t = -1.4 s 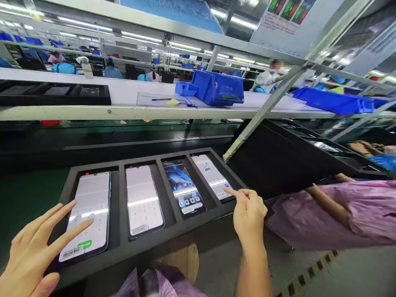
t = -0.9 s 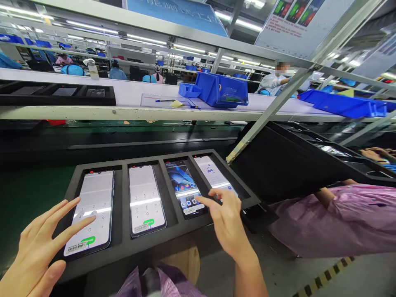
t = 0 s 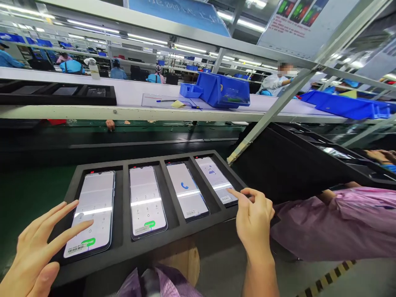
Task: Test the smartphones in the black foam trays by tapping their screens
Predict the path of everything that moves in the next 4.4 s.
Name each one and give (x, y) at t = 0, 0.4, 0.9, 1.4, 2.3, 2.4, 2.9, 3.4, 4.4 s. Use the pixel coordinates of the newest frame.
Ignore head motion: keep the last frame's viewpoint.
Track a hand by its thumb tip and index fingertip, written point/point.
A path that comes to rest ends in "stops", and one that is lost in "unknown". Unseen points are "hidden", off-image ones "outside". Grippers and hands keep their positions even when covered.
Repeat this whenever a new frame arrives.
right hand: (239, 198)/(224, 191) (159, 224)/(141, 216) (125, 232)/(109, 229) (111, 228)/(98, 226) (107, 237)/(100, 224) (107, 238)/(100, 227) (107, 239)/(100, 227) (171, 210)/(158, 206) (162, 214)/(148, 209)

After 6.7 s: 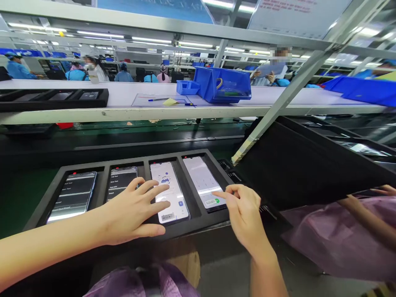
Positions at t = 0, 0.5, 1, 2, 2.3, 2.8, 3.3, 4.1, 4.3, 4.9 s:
left hand: (164, 231)/(170, 208) (165, 233)/(167, 212) (164, 231)/(166, 214) (163, 230)/(164, 214) (163, 233)/(165, 214) (173, 224)/(160, 217) (197, 215)/(195, 202) (211, 215)/(210, 201) (211, 211)/(210, 196) (206, 208)/(205, 194)
right hand: (227, 197)/(209, 193) (196, 197)/(181, 200) (192, 201)/(178, 205) (192, 201)/(180, 209) (201, 200)/(186, 202) (237, 197)/(217, 192) (244, 197)/(223, 194) (239, 193)/(222, 191) (238, 193)/(220, 192) (238, 192)/(219, 188)

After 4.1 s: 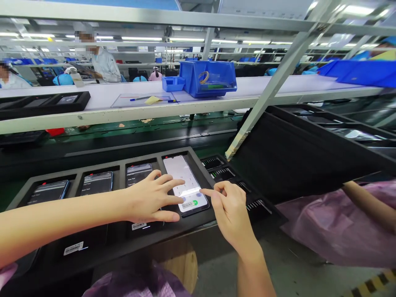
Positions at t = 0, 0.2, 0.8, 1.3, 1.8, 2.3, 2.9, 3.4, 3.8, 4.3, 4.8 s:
left hand: (181, 219)/(185, 203) (180, 215)/(185, 197) (176, 212)/(181, 196) (178, 218)/(183, 203) (100, 227)/(122, 203) outside/(10, 241) outside/(29, 233) outside/(22, 224) unknown
right hand: (213, 193)/(198, 191) (212, 193)/(197, 192) (211, 192)/(194, 188) (211, 193)/(196, 192) (219, 201)/(202, 194) (166, 203)/(156, 201) (88, 220)/(88, 211) (144, 199)/(138, 198) (185, 185)/(176, 185) (187, 169)/(178, 174) (179, 162)/(172, 167)

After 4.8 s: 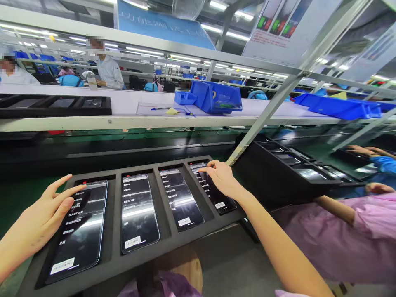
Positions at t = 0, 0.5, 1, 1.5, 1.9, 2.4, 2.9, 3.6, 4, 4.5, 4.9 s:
left hand: (72, 194)/(83, 187) (71, 194)/(84, 187) (70, 192)/(83, 187) (70, 193)/(84, 188) (68, 196)/(85, 189) (65, 196)/(86, 194) (67, 197)/(87, 192) (72, 200)/(65, 177) (77, 192)/(69, 174) (78, 191)/(73, 174) (74, 189)/(74, 173)
right hand: (209, 168)/(198, 173) (208, 166)/(197, 170) (206, 168)/(196, 170) (178, 178)/(169, 177) (147, 186)/(140, 183) (142, 180)/(136, 173) (143, 181)/(138, 175) (140, 189)/(135, 188) (142, 185)/(138, 184) (142, 184)/(138, 183) (145, 178)/(140, 177)

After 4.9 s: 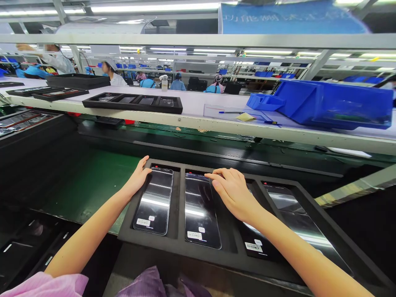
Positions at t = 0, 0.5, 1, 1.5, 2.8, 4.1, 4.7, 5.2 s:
left hand: (149, 169)/(148, 156) (149, 166)/(148, 156) (150, 164)/(148, 155) (150, 164)/(147, 155) (135, 205)/(143, 201) (174, 216)/(185, 219) (199, 184)/(200, 186) (152, 232)/(156, 242)
right hand: (215, 181)/(204, 177) (253, 165)/(228, 166) (340, 175)/(294, 172) (290, 238)/(257, 240) (305, 242)/(273, 236) (336, 245)/(296, 237) (327, 207)/(298, 203) (291, 245)/(272, 262)

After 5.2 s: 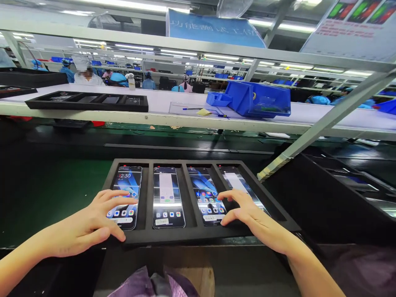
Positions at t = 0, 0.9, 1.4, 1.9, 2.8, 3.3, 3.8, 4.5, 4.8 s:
left hand: (115, 228)/(124, 237) (102, 207)/(115, 216) (100, 196)/(119, 203) (117, 173)/(125, 174) (110, 192)/(126, 186) (111, 190)/(127, 182) (81, 209)/(109, 197) (78, 229)/(115, 208) (81, 228)/(113, 211)
right hand: (231, 208)/(222, 226) (225, 204)/(213, 216) (226, 190)/(213, 201) (217, 180)/(206, 178) (193, 188)/(183, 182) (234, 189)/(220, 183) (247, 197)/(231, 188) (134, 217)/(126, 208) (134, 217)/(127, 204)

